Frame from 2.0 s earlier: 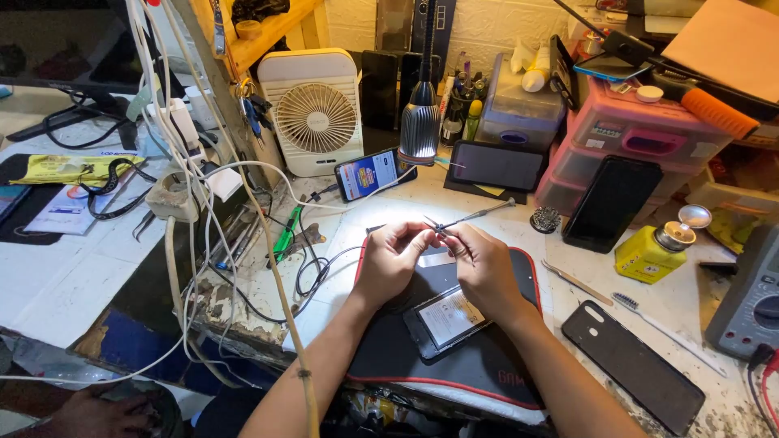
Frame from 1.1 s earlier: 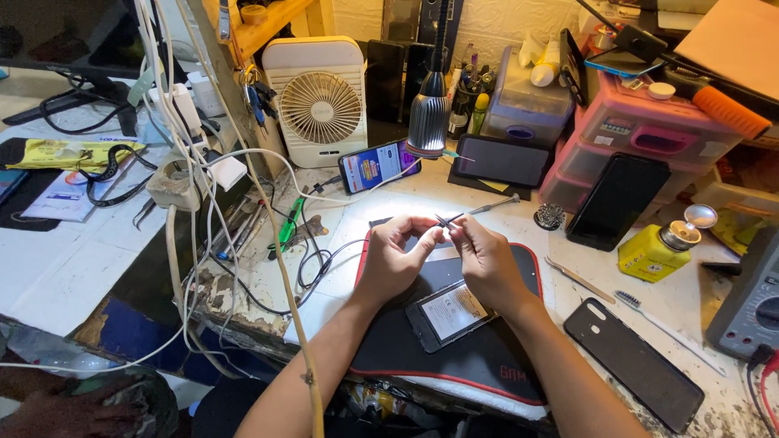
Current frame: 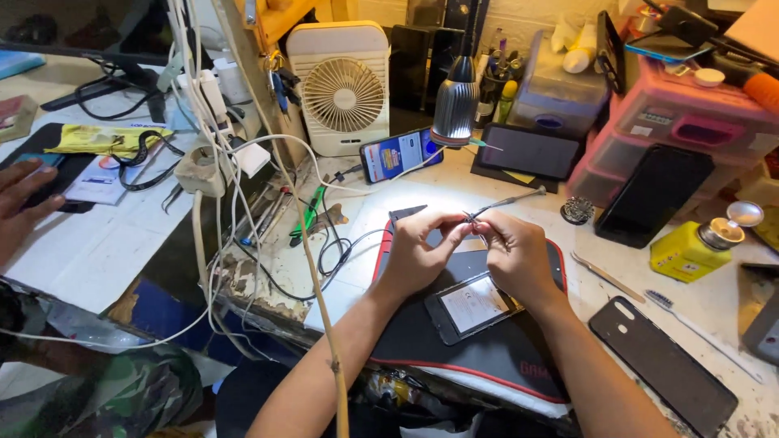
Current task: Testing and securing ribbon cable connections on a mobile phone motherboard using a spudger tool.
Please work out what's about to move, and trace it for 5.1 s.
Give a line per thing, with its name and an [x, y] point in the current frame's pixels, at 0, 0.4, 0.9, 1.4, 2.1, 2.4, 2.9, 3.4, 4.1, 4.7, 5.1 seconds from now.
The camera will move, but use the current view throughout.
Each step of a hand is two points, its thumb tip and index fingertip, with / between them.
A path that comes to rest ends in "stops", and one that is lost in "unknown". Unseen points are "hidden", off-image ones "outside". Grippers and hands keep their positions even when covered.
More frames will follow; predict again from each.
metal tweezers: [472, 221] [473, 222] [473, 221] [474, 220] [473, 220] [472, 224] [481, 232] [478, 234] [483, 238] [476, 227] [474, 223]
tiny black phone component: [469, 220] [468, 221] [468, 218] [469, 218] [470, 222] [467, 225] [471, 230] [472, 233] [475, 236] [469, 225] [468, 221]
black test clip: [480, 213] [479, 213] [479, 211] [480, 211] [482, 212] [480, 220] [487, 234] [490, 237] [494, 237] [482, 222] [477, 219]
left hand: [466, 227]/[468, 219] [467, 225]/[466, 220] [467, 226]/[466, 223] [469, 224]/[470, 226] [469, 226]/[472, 225] [466, 226]/[473, 222] [465, 232]/[476, 217] [467, 235]/[478, 219] [474, 243]/[481, 233] [468, 231]/[473, 221] [466, 226]/[471, 229]
right hand: [482, 219]/[474, 238] [479, 220]/[470, 235] [483, 219]/[475, 235] [483, 221]/[474, 238] [484, 220]/[473, 242] [482, 224]/[471, 243] [485, 226]/[472, 234] [482, 229]/[470, 236] [484, 223]/[462, 233] [489, 224]/[478, 240] [495, 231]/[480, 237]

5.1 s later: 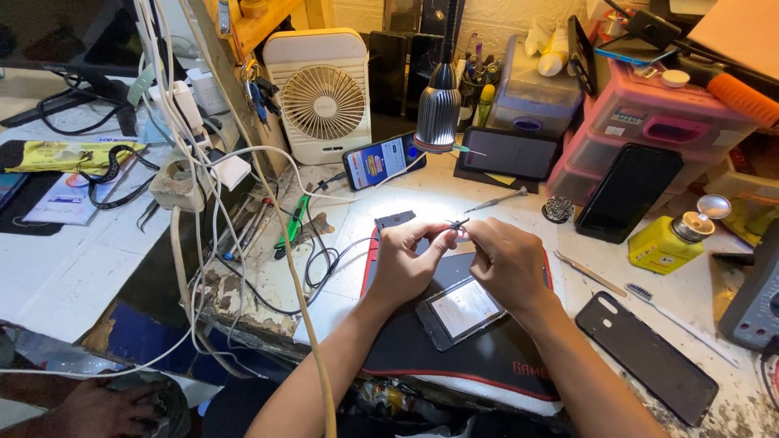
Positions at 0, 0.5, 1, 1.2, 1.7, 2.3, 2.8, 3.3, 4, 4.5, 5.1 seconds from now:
metal tweezers: [460, 227] [456, 226] [486, 206] [487, 214] [469, 219] [469, 221] [457, 229] [455, 230] [484, 226] [520, 233] [551, 239]
tiny black phone component: [454, 226] [451, 223] [453, 227] [453, 227] [453, 228] [444, 227] [440, 226] [437, 224] [431, 223] [433, 213] [422, 208]
black test clip: [463, 223] [459, 217] [495, 197] [493, 206] [477, 214] [475, 214] [462, 222] [461, 222] [451, 220] [482, 238] [522, 261]
left hand: [453, 231]/[458, 234] [451, 227]/[457, 233] [452, 229]/[460, 229] [455, 231]/[458, 226] [456, 237]/[457, 226] [448, 233]/[445, 230] [448, 233]/[442, 228] [449, 232]/[438, 228] [442, 227]/[435, 225] [445, 225]/[441, 219] [421, 215]/[419, 206]
right hand: [480, 235]/[467, 240] [476, 234]/[461, 235] [497, 211]/[481, 231] [494, 214]/[478, 238] [480, 220]/[468, 247] [479, 228]/[467, 248] [467, 236]/[456, 258] [466, 235]/[454, 256] [476, 240]/[472, 233] [507, 240]/[500, 232] [527, 248]/[526, 240]

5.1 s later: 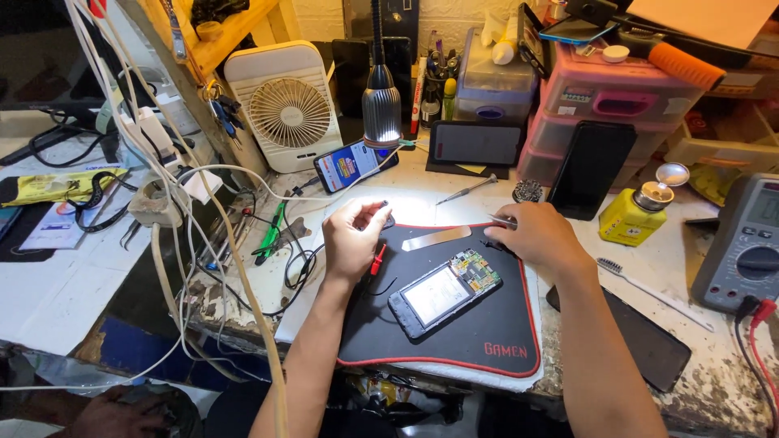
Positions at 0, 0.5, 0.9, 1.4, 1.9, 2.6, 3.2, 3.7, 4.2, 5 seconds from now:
metal tweezers: [503, 220] [524, 218] [525, 215] [533, 217] [518, 201] [542, 236] stops
tiny black phone component: [385, 203] [399, 214] [406, 219] [410, 227] [407, 227] [408, 227] [438, 209] [442, 215] stops
red test clip with lead: [377, 259] [377, 259] [377, 259] [377, 259] [377, 259] [377, 259] [377, 259] [376, 266] [376, 246] [382, 233]
left hand: [386, 210]/[384, 201] [397, 220]/[399, 212] [404, 227]/[406, 220] [410, 232]/[411, 226] [405, 234]/[405, 226] [407, 233]/[407, 227] [427, 211]/[432, 203] [403, 297]/[388, 240] [400, 266]/[403, 259] [407, 240]/[414, 243]
right hand: [494, 233]/[495, 225] [518, 230]/[514, 220] [520, 228]/[516, 221] [537, 230]/[527, 218] [518, 206]/[516, 198] [407, 287]/[407, 292] [524, 241]/[522, 247] [527, 248]/[528, 251] [526, 259]/[525, 260] [518, 248]/[513, 252]

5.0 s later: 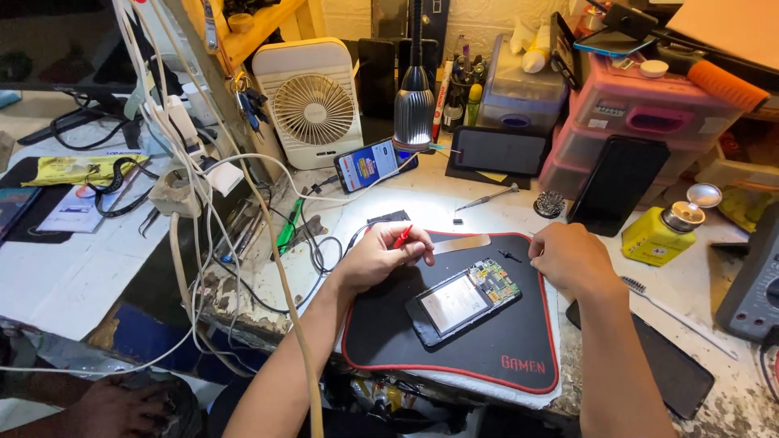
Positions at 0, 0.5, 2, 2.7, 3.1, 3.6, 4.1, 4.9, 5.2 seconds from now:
red test clip with lead: [402, 237] [398, 232] [405, 247] stops
left hand: [428, 246]/[435, 250] [424, 238]/[430, 243] [438, 254]/[443, 262] [435, 252]/[440, 262] [433, 251]/[438, 269] [431, 250]/[431, 271] stops
right hand: [538, 261]/[533, 264] [519, 226]/[518, 219] [504, 236]/[497, 231] [445, 257]/[440, 252] [444, 253]/[442, 253] [441, 258]/[439, 255] [441, 257]/[444, 265] [440, 254]/[438, 258] [441, 255]/[437, 257]

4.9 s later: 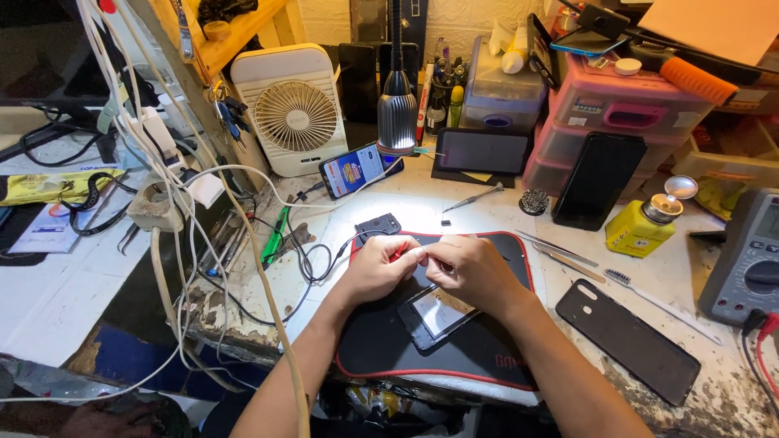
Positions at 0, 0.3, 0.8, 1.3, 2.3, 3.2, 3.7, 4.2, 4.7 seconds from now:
red test clip with lead: [397, 254] [397, 252] [397, 252] [395, 249] [392, 251] [369, 230] stops
green-handled cutter tool: [275, 235] [275, 235] [275, 235] [275, 235] hidden [448, 202] [437, 236] stops
left hand: [421, 252]/[417, 274] [419, 248]/[415, 273] [420, 250]/[421, 260] [415, 252]/[416, 261] [411, 249]/[413, 262] [395, 225]/[396, 246] [400, 214]/[404, 217] [396, 220]/[401, 219] [396, 221]/[400, 220]
right hand: [427, 256]/[425, 260] [428, 257]/[425, 259] [439, 244]/[435, 234] [262, 283]/[262, 280] [250, 262]/[267, 249] [449, 218]/[438, 213] [435, 237]/[432, 234] [427, 239]/[423, 228] [428, 241]/[425, 230]

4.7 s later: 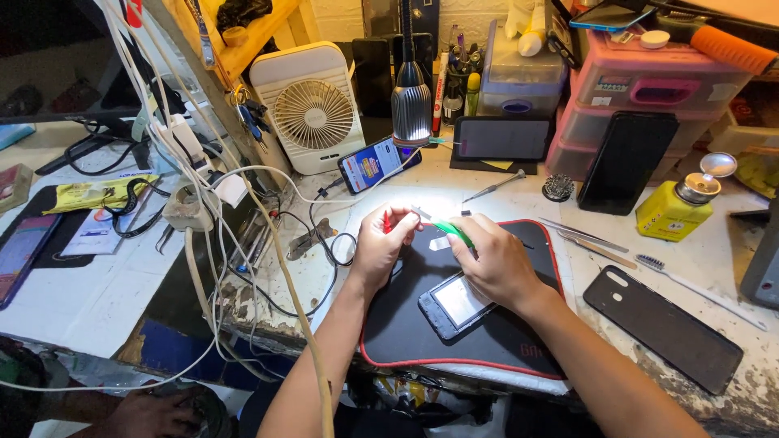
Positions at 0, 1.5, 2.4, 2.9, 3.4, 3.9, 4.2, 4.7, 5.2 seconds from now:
red test clip with lead: [387, 223] [393, 228] [389, 227] [387, 228] [388, 228] [390, 229] [391, 229] [398, 224] [401, 233]
green-handled cutter tool: [453, 231] [445, 230] [446, 230] [445, 233] [446, 233] [444, 231] [441, 230] [437, 232] [464, 231]
left hand: [417, 217]/[421, 216] [418, 214]/[425, 232] [421, 219]/[430, 226] [417, 228]/[416, 229] [420, 228]/[418, 229] [420, 222]/[425, 226] [417, 223]/[424, 229] [413, 224]/[417, 233] [433, 235]/[431, 245]

